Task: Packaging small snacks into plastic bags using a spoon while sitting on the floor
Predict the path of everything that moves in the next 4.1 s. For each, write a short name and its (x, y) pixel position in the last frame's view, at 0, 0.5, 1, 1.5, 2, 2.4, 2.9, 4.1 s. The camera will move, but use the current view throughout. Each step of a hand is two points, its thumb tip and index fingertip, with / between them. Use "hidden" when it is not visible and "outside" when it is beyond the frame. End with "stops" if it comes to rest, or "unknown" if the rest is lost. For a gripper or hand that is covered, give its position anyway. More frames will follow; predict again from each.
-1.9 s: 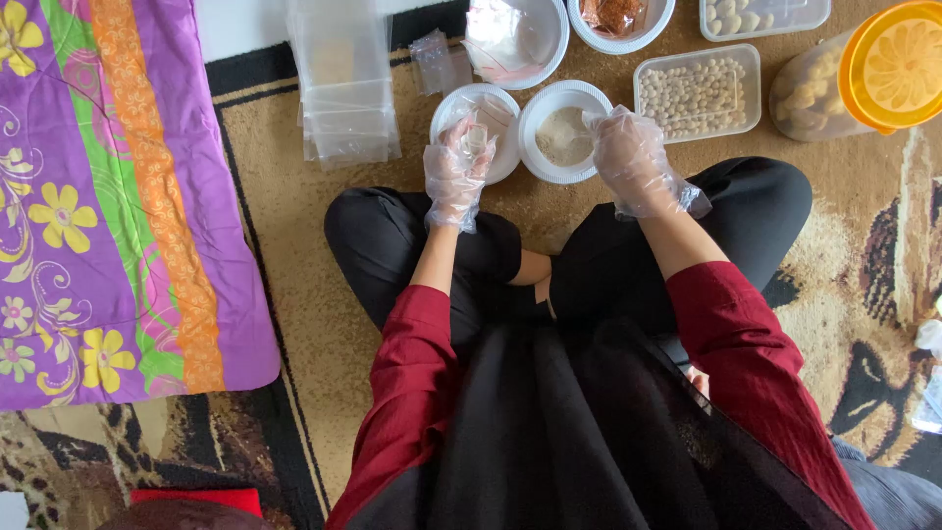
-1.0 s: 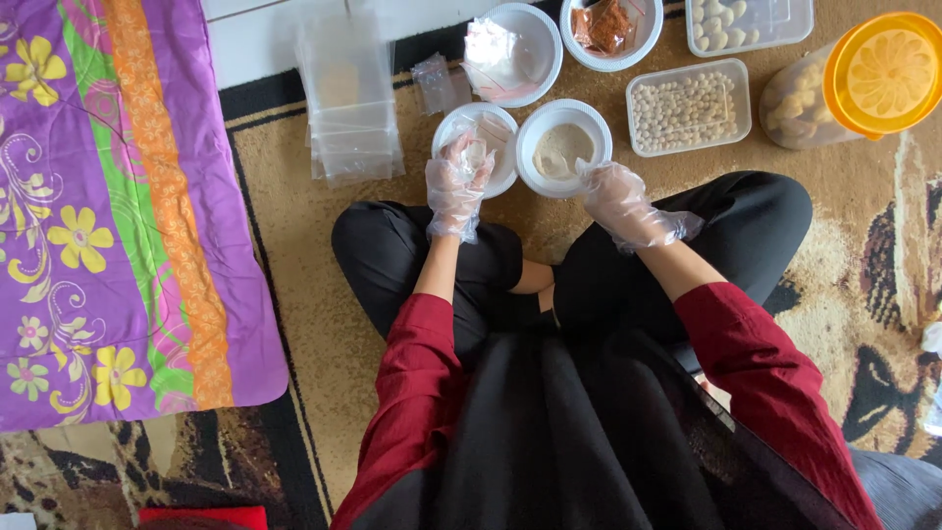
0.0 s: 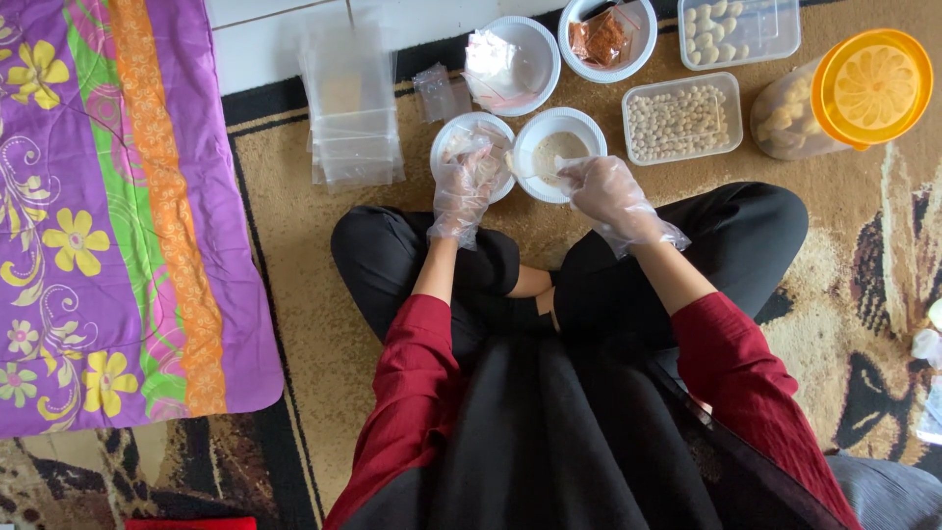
left hand: (494, 178)/(486, 146) (501, 185)/(493, 149) (494, 169)/(476, 136) stops
right hand: (573, 180)/(556, 171) (549, 174)/(547, 172) (496, 195)/(493, 183) (585, 179)/(579, 169) (564, 192)/(569, 186) (556, 205)/(557, 207) (569, 202)/(576, 216) (584, 182)/(590, 195)

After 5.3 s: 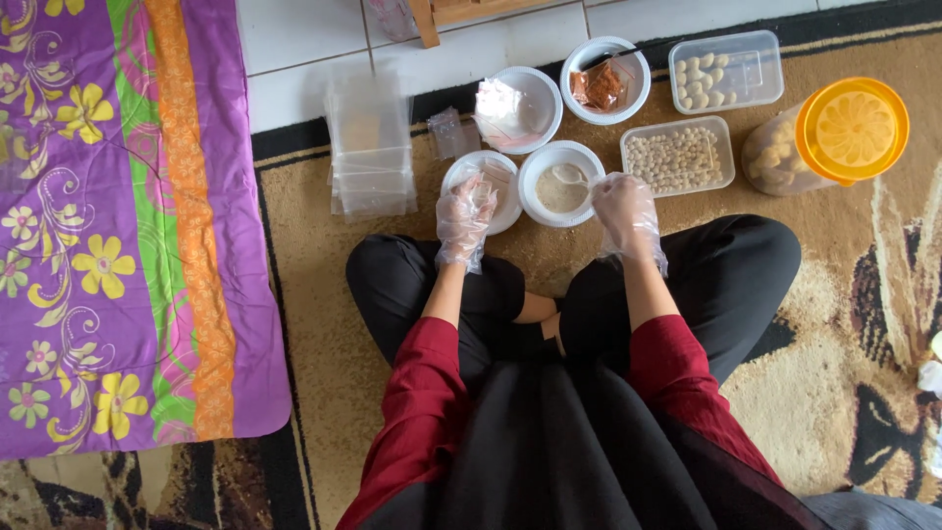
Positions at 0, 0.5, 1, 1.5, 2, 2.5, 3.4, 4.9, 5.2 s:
clear plastic spoon: (574, 177) (566, 187) (577, 182) (594, 174) (594, 185) (604, 176) (595, 189) (574, 201) (567, 200)
right hand: (599, 188)/(596, 201) (594, 198)/(593, 200) (602, 195)/(605, 196) (626, 194)/(625, 203) (623, 198)/(623, 202) (631, 200)/(640, 211) (603, 223)/(616, 206) (590, 232)/(599, 242) (578, 236)/(580, 238)

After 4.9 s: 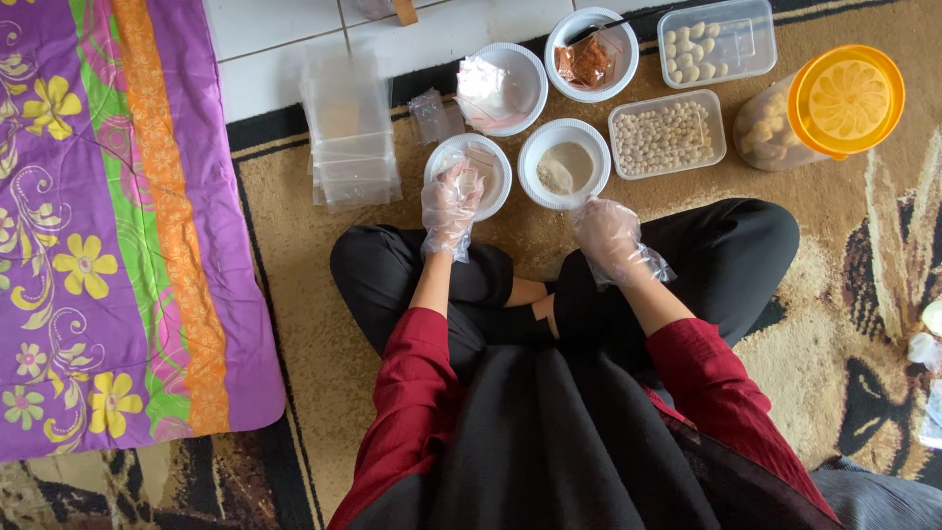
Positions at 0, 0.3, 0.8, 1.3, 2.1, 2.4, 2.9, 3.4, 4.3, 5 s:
clear plastic spoon: (564, 181) (556, 181) (558, 175) (555, 176) hidden hidden (492, 180) (572, 170) stops
small clear plastic bag: (467, 183) (468, 182) (472, 187) (470, 184) (470, 180) (469, 182) (472, 181) (479, 180) (531, 202) (523, 213)
left hand: (482, 179)/(467, 158) (487, 182)/(466, 158) (468, 187)/(466, 156) (486, 194)/(475, 169) (486, 197)/(477, 164) (482, 190)/(467, 162) (489, 187)/(465, 157) (495, 176)/(480, 140) (534, 205)/(516, 185) (509, 206)/(496, 196)
right hand: (581, 213)/(590, 223) (568, 217)/(570, 219) (588, 192)/(584, 199) (577, 183)/(572, 190) (530, 171)/(527, 180) (499, 182)/(506, 190) (515, 185)/(526, 199) (580, 200)/(598, 203) (551, 185)/(552, 174) (540, 192)/(520, 181)

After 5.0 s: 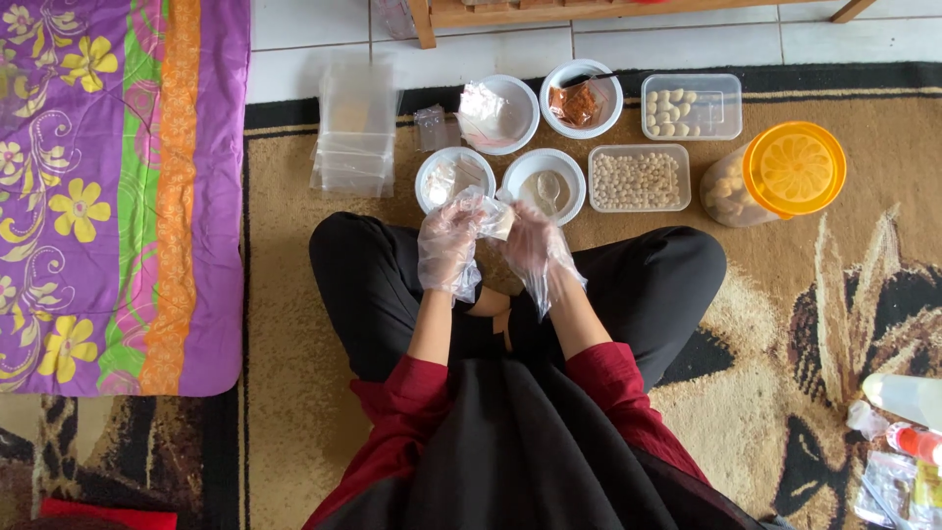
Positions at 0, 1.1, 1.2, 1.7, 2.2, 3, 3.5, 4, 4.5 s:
left hand: (482, 209)/(472, 199) (465, 208)/(454, 207) (465, 207)/(453, 205) (465, 209)/(455, 208) (467, 210)/(458, 209) (469, 212)/(456, 211) (486, 215)/(478, 193) stops
right hand: (512, 202)/(498, 192) (540, 186)/(504, 186) (541, 188)/(505, 189) (526, 196)/(497, 199) (526, 199)/(501, 202) (492, 217)/(494, 206) (480, 210)/(482, 206) (500, 208)/(514, 211) (499, 210)/(505, 212)

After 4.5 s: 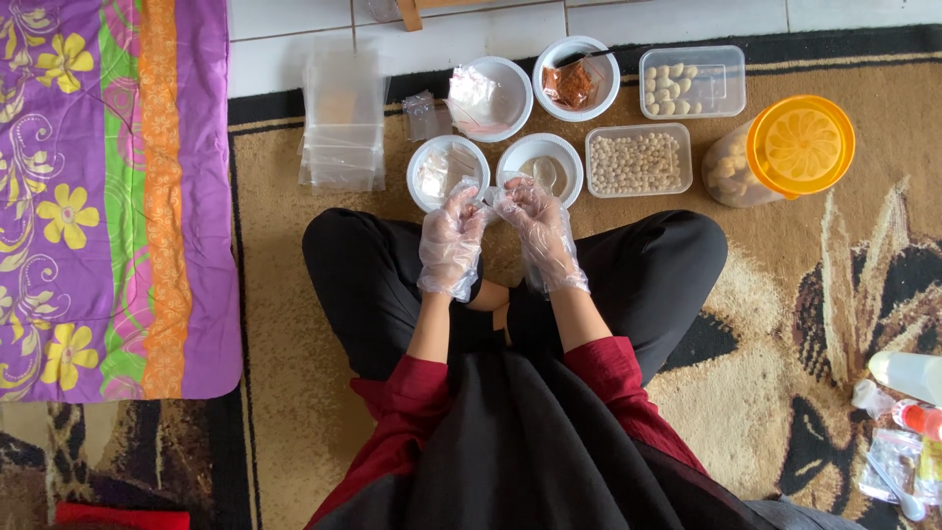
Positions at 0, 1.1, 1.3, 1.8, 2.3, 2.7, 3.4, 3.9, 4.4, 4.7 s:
right hand: (496, 204)/(503, 206) (514, 206)/(508, 208) (515, 206)/(520, 204) (509, 205)/(515, 202) (501, 205)/(507, 204) (511, 207)/(516, 207) (503, 216)/(508, 210) (501, 210)/(504, 212) (512, 198)/(517, 202) (500, 196)/(507, 200)

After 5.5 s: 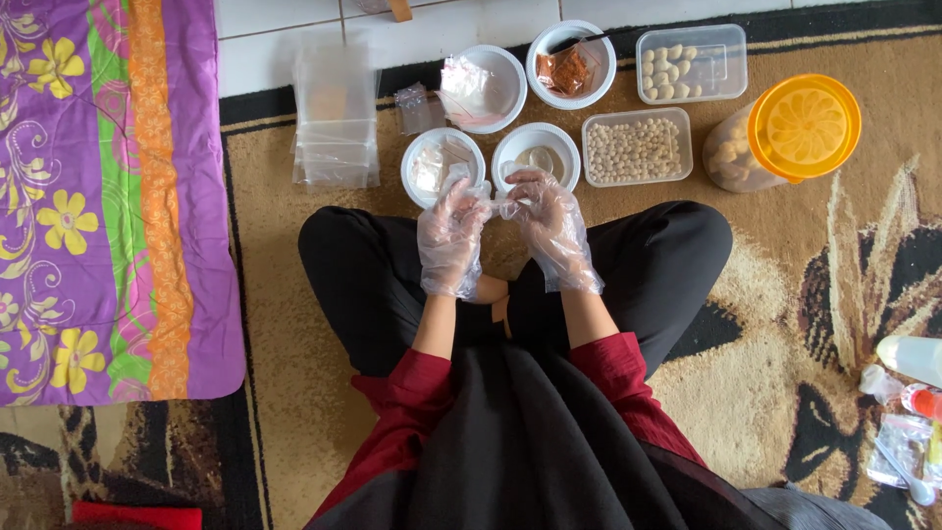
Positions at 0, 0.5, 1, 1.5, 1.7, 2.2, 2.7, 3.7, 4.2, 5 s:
small clear plastic bag: (495, 205) (499, 204) (494, 210) (495, 211) (494, 205) (497, 208) (498, 216) (460, 207) (435, 168) (455, 169)
left hand: (483, 211)/(466, 179) (485, 212)/(481, 187) (479, 205)/(470, 192) (470, 197)/(463, 180) (469, 194)/(466, 179) (493, 204)/(478, 197) (476, 231)/(475, 193) (470, 211)/(457, 202) (397, 146)/(388, 128) (443, 176)/(425, 132)
right hand: (499, 207)/(506, 202) (514, 193)/(514, 195) (492, 210)/(499, 202) (507, 197)/(509, 190) (504, 197)/(506, 188) (511, 176)/(506, 179) (509, 192)/(497, 194) (467, 208)/(467, 201) (449, 168)/(447, 161) (534, 61)/(556, 50)

